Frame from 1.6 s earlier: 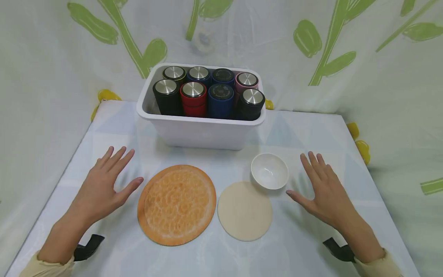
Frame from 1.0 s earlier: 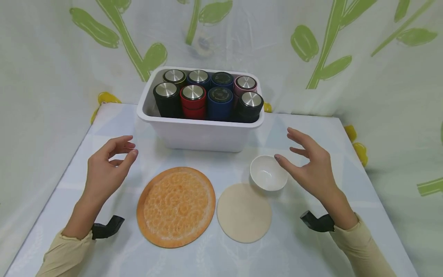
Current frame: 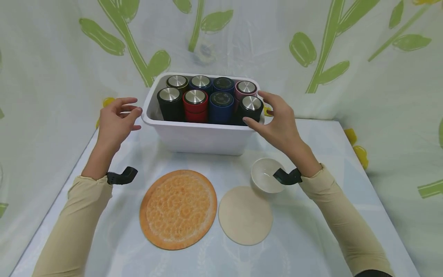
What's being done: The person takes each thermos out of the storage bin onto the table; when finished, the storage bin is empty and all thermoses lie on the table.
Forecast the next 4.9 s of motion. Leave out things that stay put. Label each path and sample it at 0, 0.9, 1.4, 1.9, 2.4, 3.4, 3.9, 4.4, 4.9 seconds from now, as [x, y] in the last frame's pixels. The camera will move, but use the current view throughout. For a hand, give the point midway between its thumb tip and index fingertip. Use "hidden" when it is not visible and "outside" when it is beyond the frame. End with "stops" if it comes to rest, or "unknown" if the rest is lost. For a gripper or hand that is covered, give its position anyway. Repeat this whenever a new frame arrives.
black thermos with silver lid: [248, 114] [247, 114] [247, 109] [252, 97] [258, 84] [303, 64] [292, 79] [280, 92] [273, 99]
left hand: [136, 102] [147, 97] stops
right hand: [250, 107] [243, 106] [245, 93] [254, 71] [273, 49] [329, 24] [307, 49] [288, 67] [276, 76]

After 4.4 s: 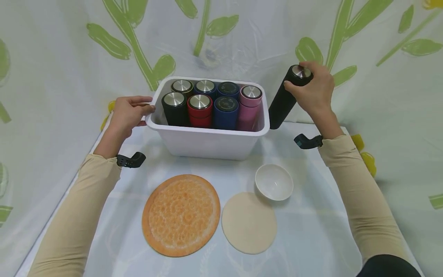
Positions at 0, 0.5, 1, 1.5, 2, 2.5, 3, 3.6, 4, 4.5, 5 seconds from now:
black thermos with silver lid: [287, 99] [280, 105] stops
right hand: [294, 71] [282, 81] [281, 82] [288, 76] [280, 72] [258, 82] [244, 94] [244, 96] [244, 96] [245, 98] [251, 88]

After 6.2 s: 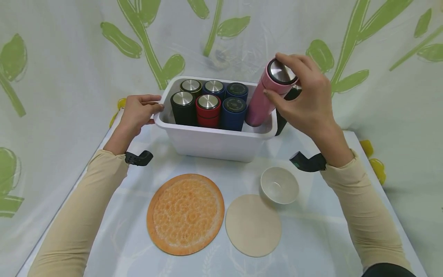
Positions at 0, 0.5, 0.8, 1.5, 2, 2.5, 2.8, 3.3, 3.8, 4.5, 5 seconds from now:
pink thermos with silver lid: [267, 96] [273, 90] [283, 83] [310, 85] [332, 91] [336, 93] [337, 94] [330, 101] [318, 107] [311, 111] [313, 111]
right hand: [270, 73] [280, 67] [293, 61] [332, 64] [354, 67] [358, 68] [358, 70] [346, 76] [329, 84] [319, 88] [323, 86]

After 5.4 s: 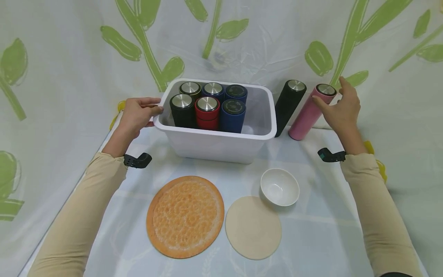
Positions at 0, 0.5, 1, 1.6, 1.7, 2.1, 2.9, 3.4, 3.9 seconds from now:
right hand: [327, 85] [331, 80] [318, 84] [293, 97] [288, 100] [268, 105] [240, 113] [232, 113] [232, 116]

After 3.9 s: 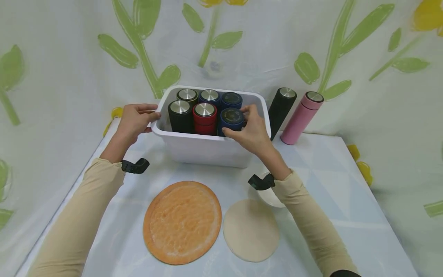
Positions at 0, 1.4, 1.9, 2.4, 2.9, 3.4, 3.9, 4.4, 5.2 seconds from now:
navy blue thermos with dark top: [230, 124] [250, 116] [259, 111] [270, 104] [297, 99] [326, 105] [348, 110] [368, 111] [355, 118]
right hand: [229, 120] [251, 106] [264, 98] [285, 92] [322, 89] [353, 97] [377, 103] [396, 103] [376, 104]

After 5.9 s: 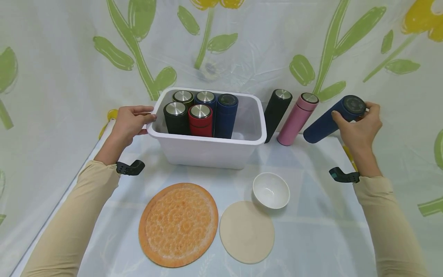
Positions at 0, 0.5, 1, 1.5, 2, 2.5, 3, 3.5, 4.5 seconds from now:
navy blue thermos with dark top: [332, 121] [326, 126] [322, 124] stops
right hand: [347, 106] [340, 111] [336, 106] [335, 106] [337, 114] [343, 106] [341, 96] [319, 89] [261, 96]

